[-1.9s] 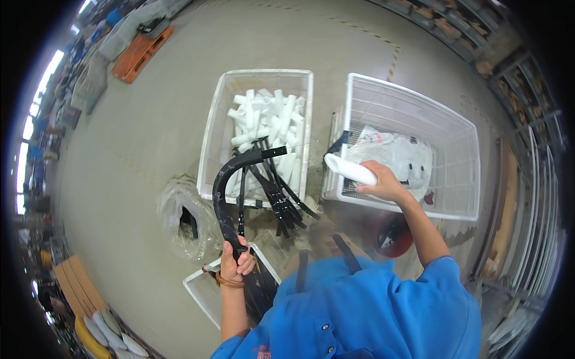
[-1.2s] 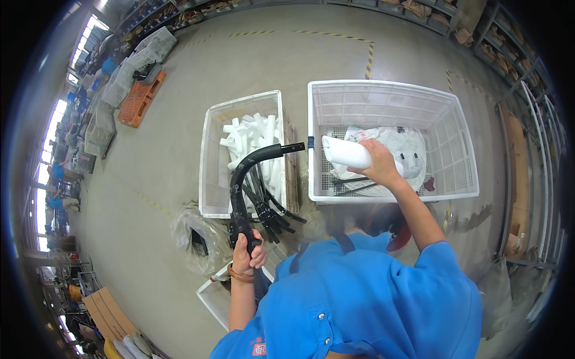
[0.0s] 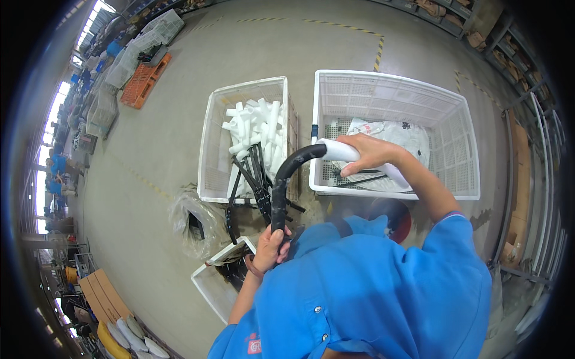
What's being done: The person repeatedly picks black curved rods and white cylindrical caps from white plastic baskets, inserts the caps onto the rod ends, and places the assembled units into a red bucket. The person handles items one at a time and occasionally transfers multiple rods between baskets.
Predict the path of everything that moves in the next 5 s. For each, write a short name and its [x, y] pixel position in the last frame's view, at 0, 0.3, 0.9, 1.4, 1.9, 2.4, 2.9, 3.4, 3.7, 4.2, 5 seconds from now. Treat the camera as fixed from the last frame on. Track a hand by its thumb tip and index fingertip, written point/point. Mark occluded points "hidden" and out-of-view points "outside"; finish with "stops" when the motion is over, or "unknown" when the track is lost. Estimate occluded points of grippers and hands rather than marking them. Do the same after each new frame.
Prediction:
black curved rod: [279, 206] [280, 212] [301, 218] [304, 221] [312, 228] [361, 200] [399, 183] [384, 192] stops
white foam sleeve: [355, 154] [302, 158] [307, 156] [308, 170] [336, 175] [427, 183] [448, 182] [418, 191] stops
black curved rod: [275, 189] [275, 189] [275, 189] [275, 189] [275, 189] [275, 189] [275, 189] [272, 186] [264, 175] [333, 227] [329, 239]
left hand: [279, 229]/[287, 233] [284, 231]/[291, 236] [299, 238]/[294, 238] [299, 237]/[298, 235] [311, 242]/[306, 239] [319, 194]/[312, 178] [281, 265]/[279, 265] [306, 273]/[305, 273] [297, 300]/[297, 300] [314, 244]/[308, 217] [331, 244]/[326, 243]
right hand: [346, 173]/[339, 149] [303, 170]/[299, 154] [309, 154]/[298, 145] [304, 164]/[287, 151] [314, 191]/[310, 189] [388, 182]/[388, 181] [421, 173]/[416, 164] [280, 199]/[282, 192] [264, 187]/[269, 185] [357, 247]/[345, 228] [378, 236]/[382, 229]

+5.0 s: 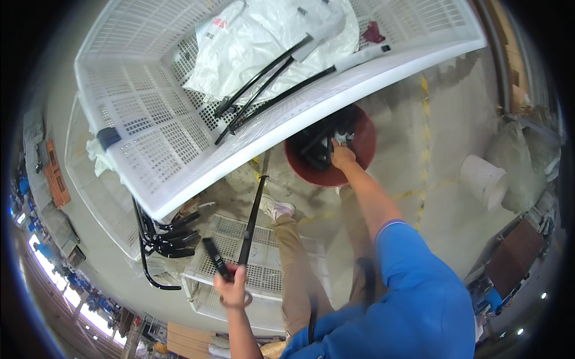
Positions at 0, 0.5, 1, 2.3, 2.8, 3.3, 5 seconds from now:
black curved rod: [249, 233] [246, 238] [248, 238] [203, 350] [202, 348] outside [246, 358]
black foam grip tube: hidden [329, 137] [391, 185] outside outside outside hidden
left hand: [241, 268]/[234, 270] [209, 280]/[221, 280] [231, 259]/[234, 252] outside outside outside outside
right hand: [333, 156]/[334, 141] [336, 146]/[339, 136] [406, 218]/[404, 195] outside outside outside outside

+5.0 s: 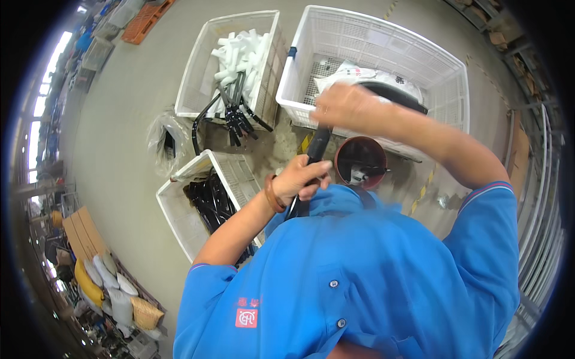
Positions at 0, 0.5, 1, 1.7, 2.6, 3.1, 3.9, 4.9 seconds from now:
black curved rod: [313, 157] [317, 203] [275, 160] [235, 155] [218, 174] [182, 145] [238, 125] [281, 117]
black foam grip tube: [364, 92] [334, 147] [261, 96] [206, 105] [205, 137] [167, 93] [220, 80] [266, 90]
white foam sleeve: hidden hidden hidden hidden [294, 98] [285, 71] [291, 62] [329, 66]
left hand: [333, 172]/[328, 183] [320, 196]/[315, 195] [249, 147]/[248, 146] [204, 130]/[213, 130] [202, 149]/[216, 151] [166, 127]/[180, 122] [224, 115]/[231, 119] [281, 94]/[277, 88]
right hand: [334, 122]/[332, 118] [339, 157]/[337, 147] [253, 138]/[251, 131] [210, 102]/[209, 102] [260, 100]/[260, 102] [240, 56]/[234, 45] [224, 68]/[207, 60] [264, 81]/[263, 77]

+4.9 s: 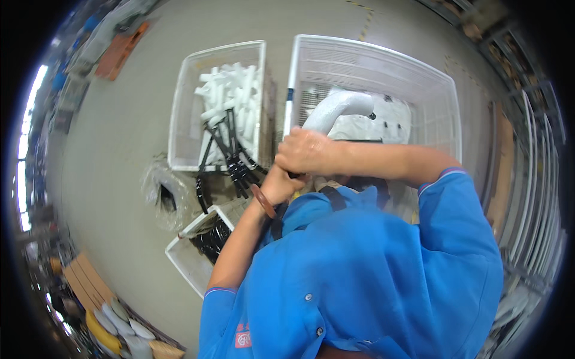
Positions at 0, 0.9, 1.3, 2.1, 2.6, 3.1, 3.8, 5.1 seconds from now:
black curved rod: [293, 172] [352, 141] [357, 127] stops
white foam sleeve: [331, 108] [394, 147] [396, 118] stops
black curved rod: hidden [248, 153] [243, 152] [238, 146] [359, 232] [320, 213] [331, 216] [369, 208]
black foam grip tube: hidden hidden hidden hidden hidden [376, 195] [355, 199] [429, 210]
left hand: [312, 176]/[303, 165] [255, 233]/[254, 231] [277, 255]/[278, 253] [250, 257]/[248, 258] [357, 240]/[366, 226] [304, 223]/[299, 219] [309, 219]/[305, 220] [388, 223]/[376, 211]
right hand: [294, 164]/[291, 160] [376, 138]/[370, 131] [247, 176]/[244, 171] [266, 159]/[265, 152] [366, 237]/[364, 230] [359, 201]/[358, 194] [358, 198]/[358, 194] [424, 219]/[431, 204]

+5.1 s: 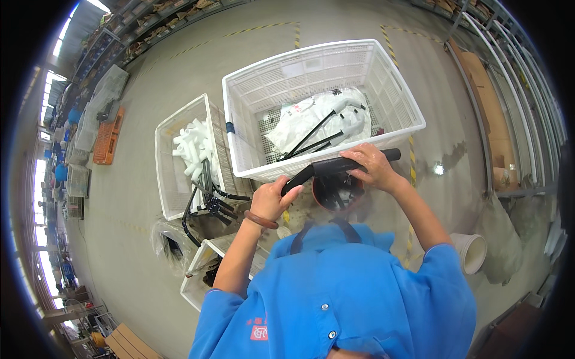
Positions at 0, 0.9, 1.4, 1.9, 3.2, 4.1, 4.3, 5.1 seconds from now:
black curved rod: [287, 187] [284, 182] [289, 193] [299, 225] [209, 249] [234, 275] [211, 265] [187, 247]
black foam grip tube: [355, 162] [337, 153] [393, 135] [331, 147] [199, 224] [237, 270] [212, 259] [175, 217]
white foam sleeve: hidden hidden hidden hidden hidden [234, 161] [220, 163] [173, 178]
left hand: [300, 190]/[289, 185] [303, 194]/[283, 169] [297, 231]/[296, 221] [317, 225]/[314, 225] [212, 247]/[217, 252] [239, 268]/[239, 270] [217, 258]/[217, 260] [194, 246]/[196, 251]
right hand: [350, 172]/[341, 152] [300, 178]/[297, 168] [363, 146]/[372, 138] [310, 214]/[305, 210] [196, 215]/[184, 219] [237, 173]/[240, 173] [222, 171]/[221, 172] [174, 194]/[157, 191]

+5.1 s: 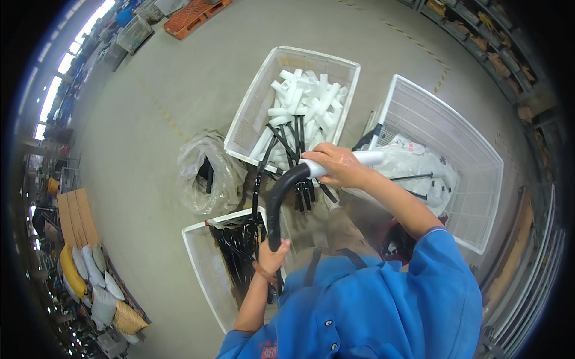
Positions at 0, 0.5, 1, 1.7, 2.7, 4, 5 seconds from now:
black curved rod: [274, 233] [287, 229] [324, 225] [335, 243] [434, 203] [404, 192] [404, 192]
black foam grip tube: [280, 187] [311, 200] [359, 224] hidden hidden hidden hidden
white foam sleeve: [341, 162] [377, 170] [402, 176] [366, 192] [476, 227] hidden [435, 210]
black curved rod: hidden hidden hidden hidden [330, 166] [370, 157] [352, 252]
left hand: [288, 241]/[283, 245] [313, 263]/[305, 269] [360, 269]/[349, 270] [368, 278]/[359, 266] [323, 226]/[320, 223] [294, 252]/[290, 248] [347, 258]/[344, 255]
right hand: [320, 176]/[305, 156] [375, 201]/[372, 178] [402, 215]/[390, 197] [386, 217]/[383, 217] [470, 209]/[470, 204] [393, 177]/[404, 174] [394, 251]/[397, 244]

